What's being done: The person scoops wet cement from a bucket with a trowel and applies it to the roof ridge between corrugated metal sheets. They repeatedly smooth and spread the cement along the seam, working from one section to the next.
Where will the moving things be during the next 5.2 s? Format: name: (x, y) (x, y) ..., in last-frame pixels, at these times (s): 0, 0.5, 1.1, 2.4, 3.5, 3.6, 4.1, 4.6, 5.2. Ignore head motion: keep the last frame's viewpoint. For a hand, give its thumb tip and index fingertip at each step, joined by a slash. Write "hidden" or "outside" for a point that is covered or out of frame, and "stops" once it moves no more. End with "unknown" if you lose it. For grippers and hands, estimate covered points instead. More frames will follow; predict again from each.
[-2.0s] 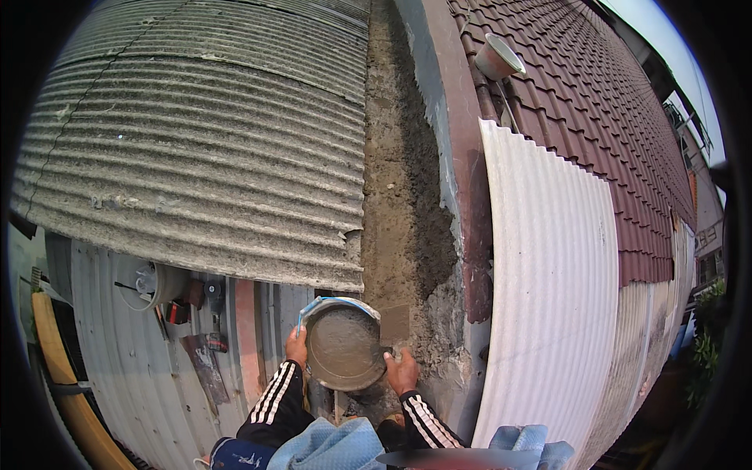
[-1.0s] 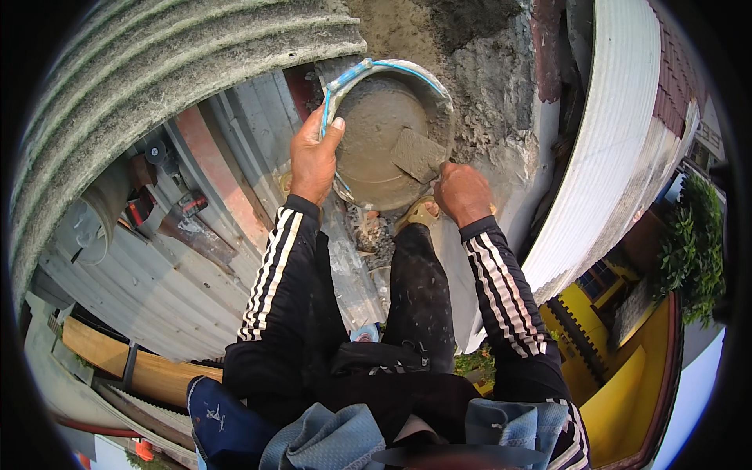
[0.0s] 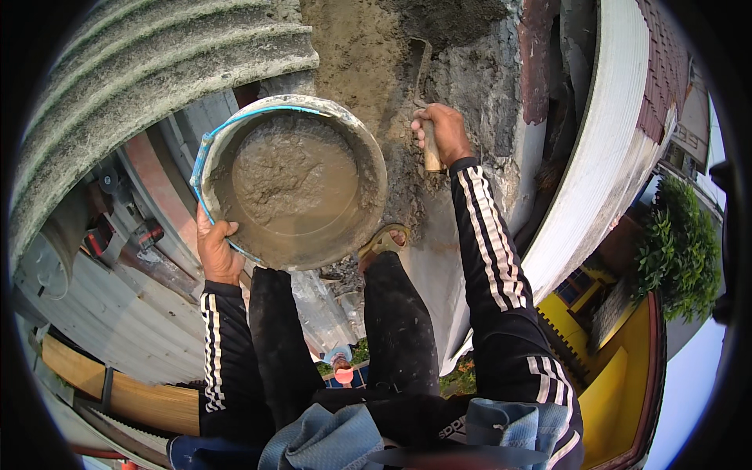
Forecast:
cement bucket with blue handle: (291, 181) (338, 171) (290, 181) (305, 180) (277, 212) (277, 213) (319, 201) (283, 205) (289, 198)
trowel with wooden handle: (421, 88) (377, 174) (353, 169) (463, 84) (379, 156) (390, 141) (379, 198) (323, 178) (385, 106)
left hand: (232, 227)/(214, 183) (288, 211)/(271, 153) (231, 222)/(217, 177) (253, 232)/(238, 183) (249, 275)/(224, 237) (249, 276)/(225, 238) (279, 269)/(260, 216) (242, 259)/(221, 212) (244, 255)/(219, 216)
right hand: (424, 112)/(415, 115) (392, 197)/(396, 189) (391, 184)/(382, 187) (471, 109)/(461, 117) (402, 184)/(395, 188) (412, 164)/(405, 168) (402, 228)/(413, 219) (370, 213)/(372, 205) (396, 129)/(404, 130)

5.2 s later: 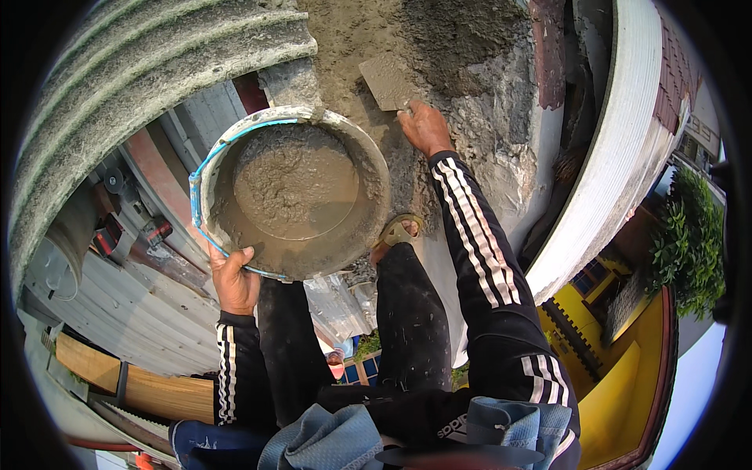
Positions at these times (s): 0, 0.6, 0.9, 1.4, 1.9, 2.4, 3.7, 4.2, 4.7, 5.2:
cement bucket with blue handle: (293, 192) (293, 192) (301, 192) (300, 190) (326, 182) (298, 193) (297, 184) (333, 176) (277, 202) (278, 199)
trowel with wooden handle: (392, 92) (438, 95) (437, 113) (467, 112) (358, 193) (413, 151) (514, 128) (373, 180) (324, 199) (408, 193)
left hand: (248, 252)/(222, 213) (249, 251)/(221, 212) (256, 257)/(227, 213) (258, 256)/(231, 208) (282, 247)/(260, 192) (261, 265)/(236, 222) (268, 252)/(267, 219) (301, 254)/(286, 216) (264, 274)/(254, 248) (271, 270)/(252, 243)
right hand: (405, 116)/(414, 116) (432, 123)/(442, 129) (439, 157)/(453, 158) (466, 145)/(466, 148) (384, 224)/(392, 216) (445, 171)/(436, 178) (505, 159)/(488, 163) (389, 214)/(399, 205) (364, 226)/(367, 219) (420, 229)/(423, 226)

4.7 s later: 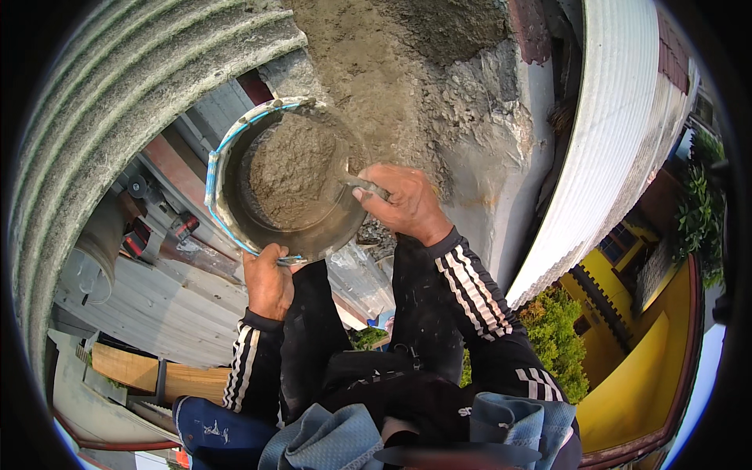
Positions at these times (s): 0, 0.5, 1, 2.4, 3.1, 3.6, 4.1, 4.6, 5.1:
cement bucket with blue handle: (289, 180) (291, 178) (328, 177) (333, 175) (336, 172) (326, 173) stops
trowel with wooden handle: (329, 172) (412, 159) (382, 164) (368, 192) (386, 166) (372, 181) (428, 119) (445, 101) (449, 105)
left hand: (283, 246)/(272, 223) (290, 243)/(271, 221) (309, 248)/(282, 210) (327, 241)/(292, 203) (336, 238)/(281, 203) (324, 239)/(287, 204) stops
right hand: (368, 192)/(371, 186) (427, 192)/(429, 190) (408, 190)/(413, 185) (399, 214)/(401, 201) (412, 189)/(417, 186) (403, 196)/(405, 191) (442, 141)/(446, 142) (451, 128)/(459, 130) (461, 149)/(475, 148)

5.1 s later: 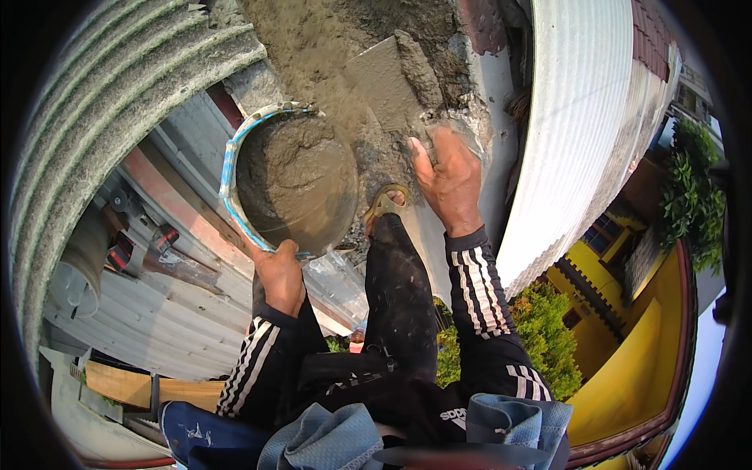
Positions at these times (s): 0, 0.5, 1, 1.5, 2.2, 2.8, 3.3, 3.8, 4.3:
cement bucket with blue handle: (290, 180) (292, 180) (290, 181) (289, 182) (294, 180) (294, 180) (290, 185) (253, 211) (257, 219)
trowel with wooden handle: (401, 103) (393, 136) (322, 181) (430, 148) (337, 180) (434, 198) (329, 192) (353, 188) (375, 147)
left hand: (293, 246)/(248, 213) (297, 244)/(249, 211) (297, 243)/(244, 213) (290, 248)/(263, 218) (300, 247)/(252, 217) (300, 245)/(251, 214) (297, 249)/(250, 219) (249, 277)/(233, 257) (246, 292)/(233, 270)
right hand: (414, 147)/(429, 144) (420, 176)/(424, 174) (340, 201)/(341, 190) (425, 179)/(419, 183) (360, 206)/(363, 197) (441, 228)/(438, 228) (352, 205)/(351, 195) (365, 195)/(362, 195) (389, 171)/(397, 171)

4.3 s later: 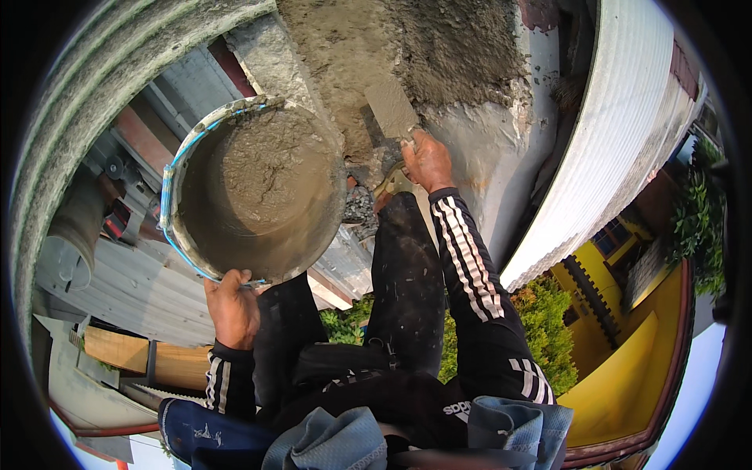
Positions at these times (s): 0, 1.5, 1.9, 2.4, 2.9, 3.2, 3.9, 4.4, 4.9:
cement bucket with blue handle: (255, 190) (295, 161) (280, 165) (283, 167) (281, 169) (283, 166) (289, 165) (291, 152) (285, 99)
trowel with wooden handle: (395, 117) (334, 148) (326, 171) (401, 112) (401, 94) (425, 110) (459, 94) (306, 161) (304, 105)
left hand: (239, 272)/(225, 247) (290, 237)/(266, 207) (281, 244)/(262, 216) (283, 245)/(262, 219) (281, 246)/(258, 220) (282, 245)/(260, 219) (291, 243)/(267, 213) (282, 223)/(246, 186) (262, 183)/(250, 149)
right hand: (408, 146)/(417, 146) (358, 173)/(359, 168) (363, 195)/(368, 185) (405, 137)/(406, 138) (401, 120)/(411, 124) (421, 141)/(432, 148) (442, 123)/(444, 123) (321, 202)/(320, 190) (340, 166)/(338, 147)

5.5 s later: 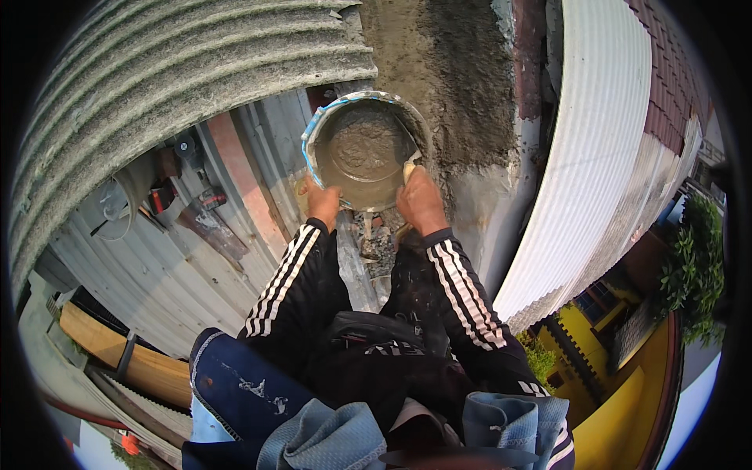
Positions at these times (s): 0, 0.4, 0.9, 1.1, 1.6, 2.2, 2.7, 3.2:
cement bucket with blue handle: (367, 150) (367, 150) (373, 150) (372, 151) (359, 152) (368, 150) (318, 188) (287, 271)
trowel with wooden handle: (410, 143) (399, 150) (397, 146) (388, 157) (399, 152) (655, 100) (662, 141) (659, 171)
left hand: (337, 190)/(320, 171) (330, 182)/(320, 169) (327, 172)/(312, 152) (327, 173)/(312, 157) (314, 154)/(293, 139) (361, 161)/(352, 169) (273, 212)/(274, 222) (260, 304)/(266, 306)
right hand: (402, 189)/(413, 184) (407, 207)/(420, 195) (392, 170)/(398, 172) (382, 186)/(388, 188) (412, 207)/(421, 184) (650, 150)/(643, 148) (648, 161)/(648, 165) (638, 173)/(640, 180)

